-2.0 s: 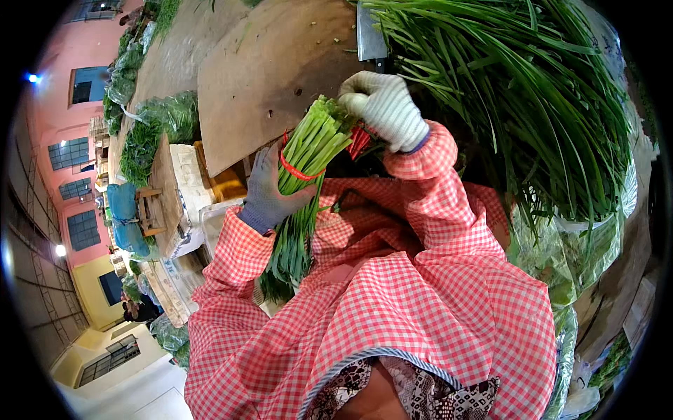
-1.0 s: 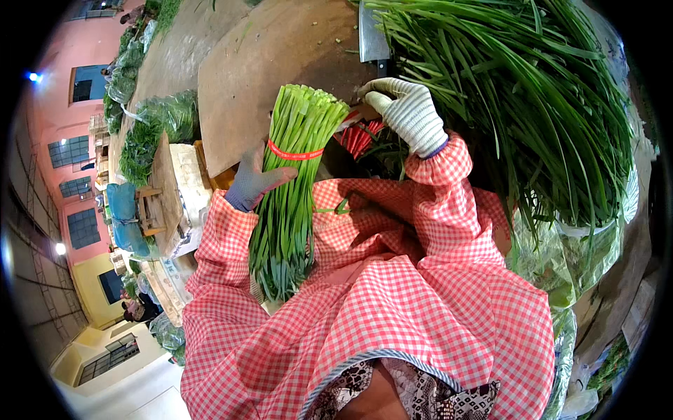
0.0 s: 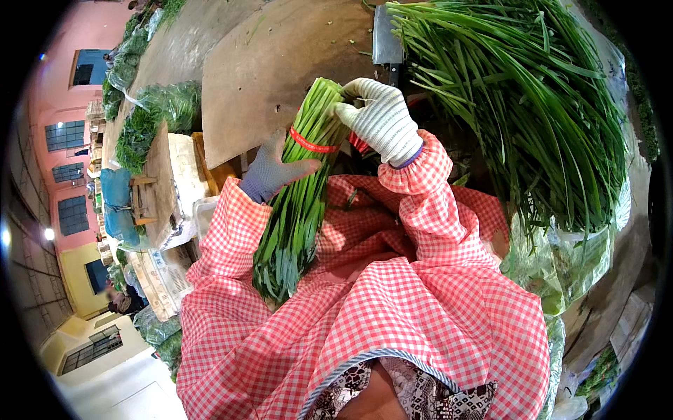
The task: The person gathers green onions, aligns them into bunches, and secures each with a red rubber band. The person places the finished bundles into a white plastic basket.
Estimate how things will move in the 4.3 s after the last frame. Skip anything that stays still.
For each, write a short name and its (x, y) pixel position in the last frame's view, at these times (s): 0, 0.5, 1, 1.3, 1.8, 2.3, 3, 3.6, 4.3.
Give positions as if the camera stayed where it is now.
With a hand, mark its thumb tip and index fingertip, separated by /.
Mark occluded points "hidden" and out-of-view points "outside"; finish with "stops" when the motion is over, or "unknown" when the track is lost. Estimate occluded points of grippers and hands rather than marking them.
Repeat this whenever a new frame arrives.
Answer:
green onion bundle with red band: (304, 168) (306, 173) (310, 180) (313, 180) (308, 175) (305, 174) (304, 172) (299, 166) (300, 164)
left hand: (319, 165)/(306, 121) (322, 163)/(308, 120) (330, 165)/(308, 122) (332, 164)/(309, 120) (328, 160)/(316, 116) (319, 162)/(313, 124) (319, 158)/(315, 124) (298, 152)/(305, 128) (300, 151)/(309, 132)
right hand: (334, 106)/(339, 97) (386, 105)/(390, 103) (398, 92)/(393, 95) (355, 117)/(359, 110) (385, 115)/(388, 119) (416, 98)/(418, 105) (339, 119)/(348, 108) (385, 114)/(384, 109) (357, 98)/(356, 91)

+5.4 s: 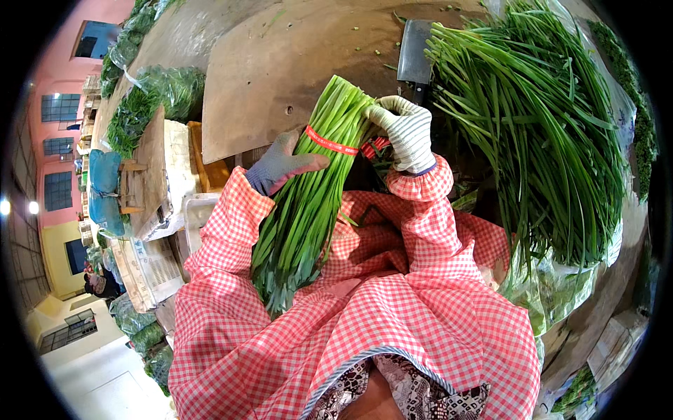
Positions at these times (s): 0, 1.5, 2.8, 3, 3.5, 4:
green onion bundle with red band: (318, 176) (348, 189) (331, 204) (329, 204) (335, 200) (336, 198)
left hand: (326, 158)/(327, 135) (379, 222)/(345, 160) (336, 229)/(306, 166) (337, 228)/(302, 167) (337, 231)/(308, 167) (339, 232)/(312, 168)
right hand: (369, 112)/(370, 111) (386, 208)/(378, 173) (402, 165)/(395, 156) (427, 161)/(425, 158) (370, 158)/(387, 140) (371, 159)/(375, 151)

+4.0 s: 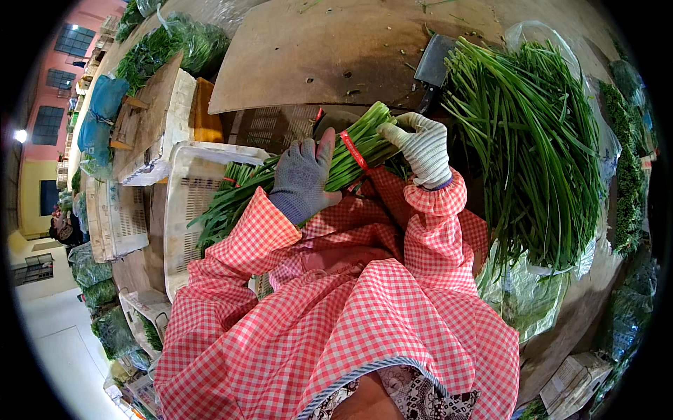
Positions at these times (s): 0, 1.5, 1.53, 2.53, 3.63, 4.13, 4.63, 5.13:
right hand: (383, 128)/(387, 125) (394, 150)/(401, 142) (394, 151)/(401, 142) (398, 144)/(399, 134) (418, 120)/(422, 120) (384, 127)/(398, 122) (392, 134)/(402, 132) (462, 118)/(466, 116)

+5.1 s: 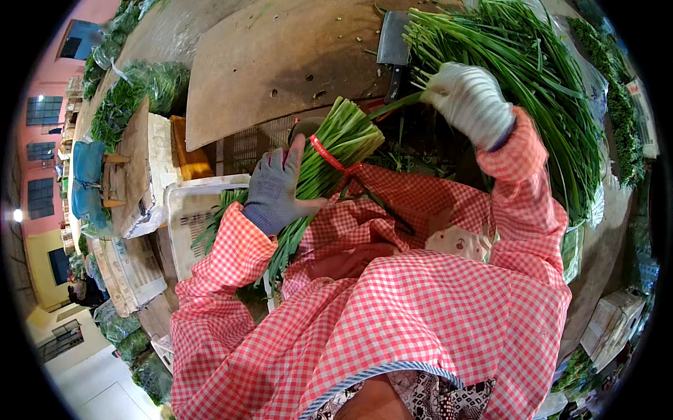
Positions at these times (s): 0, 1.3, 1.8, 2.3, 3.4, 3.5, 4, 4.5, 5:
green onion bundle with red band: (316, 171) (302, 176) (304, 172) (302, 174) (301, 179) (301, 178) (303, 179) (305, 175) (306, 175)
left hand: (320, 205)/(295, 134) (314, 196)/(278, 137) (316, 195)/(284, 133) stops
right hand: (434, 93)/(438, 91) (386, 102)/(384, 100) (373, 102)/(367, 98) (368, 107)/(362, 103) (358, 104)/(358, 98) (345, 108)/(341, 102) (369, 96)/(361, 96) (357, 138)/(362, 117) (368, 126)/(368, 116)

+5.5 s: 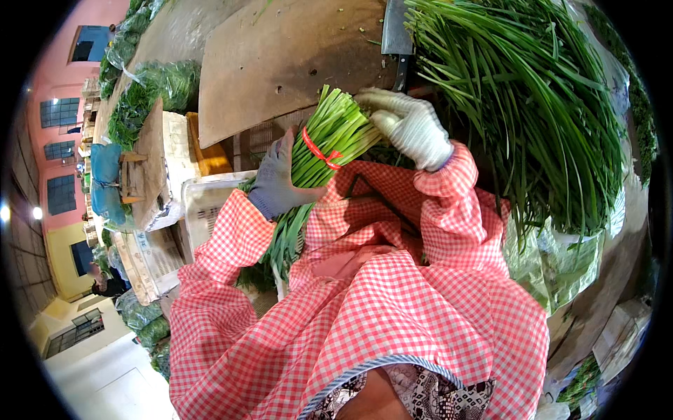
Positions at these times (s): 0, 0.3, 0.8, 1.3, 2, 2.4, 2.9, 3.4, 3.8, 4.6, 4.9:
green onion bundle with red band: (310, 170) (308, 170) (312, 167) (315, 165) (327, 162) (330, 160) (331, 158) (335, 156) (330, 157) (233, 201) (157, 269)
left hand: (319, 190)/(286, 127) (318, 191)/(285, 128) (321, 188)/(290, 123) (324, 188)/(289, 128) (328, 191)/(296, 127) (328, 191)/(299, 126) (331, 190)/(300, 126) (332, 190)/(302, 128) (326, 196)/(299, 135) (244, 234)/(174, 201) (141, 270)/(96, 262)
right hand: (390, 114)/(383, 98) (405, 124)/(396, 119) (374, 125)/(379, 108) (383, 103)/(387, 99) (388, 103)/(394, 101) (378, 131)/(378, 112) (404, 104)/(404, 102) (425, 118)/(419, 113) (433, 130)/(421, 126) (426, 124)/(416, 119) (421, 122)/(412, 118)

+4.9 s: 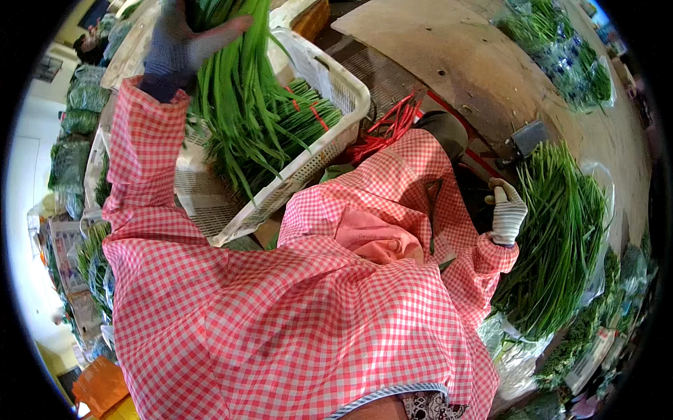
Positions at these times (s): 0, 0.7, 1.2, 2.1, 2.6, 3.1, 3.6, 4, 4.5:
green onion bundle with red band: (231, 52) (239, 105) (248, 126) (252, 144) (254, 136) (254, 120) stops
left hand: (246, 28)/outside (240, 102)/(222, 77) (198, 112)/(210, 107) (208, 146)/(216, 147) (210, 153)/(213, 159) (331, 106)/(334, 92) (403, 162)/(399, 154) (434, 184)/(431, 182) (396, 132)/(391, 131)
right hand: (498, 187)/(494, 180) (483, 182)/(480, 179) (482, 177)/(483, 175) (487, 180)/(489, 179) (482, 181)/(485, 179) (480, 202)/(475, 208) (457, 246)/(459, 243) (459, 242)/(459, 235) (452, 234)/(449, 234)

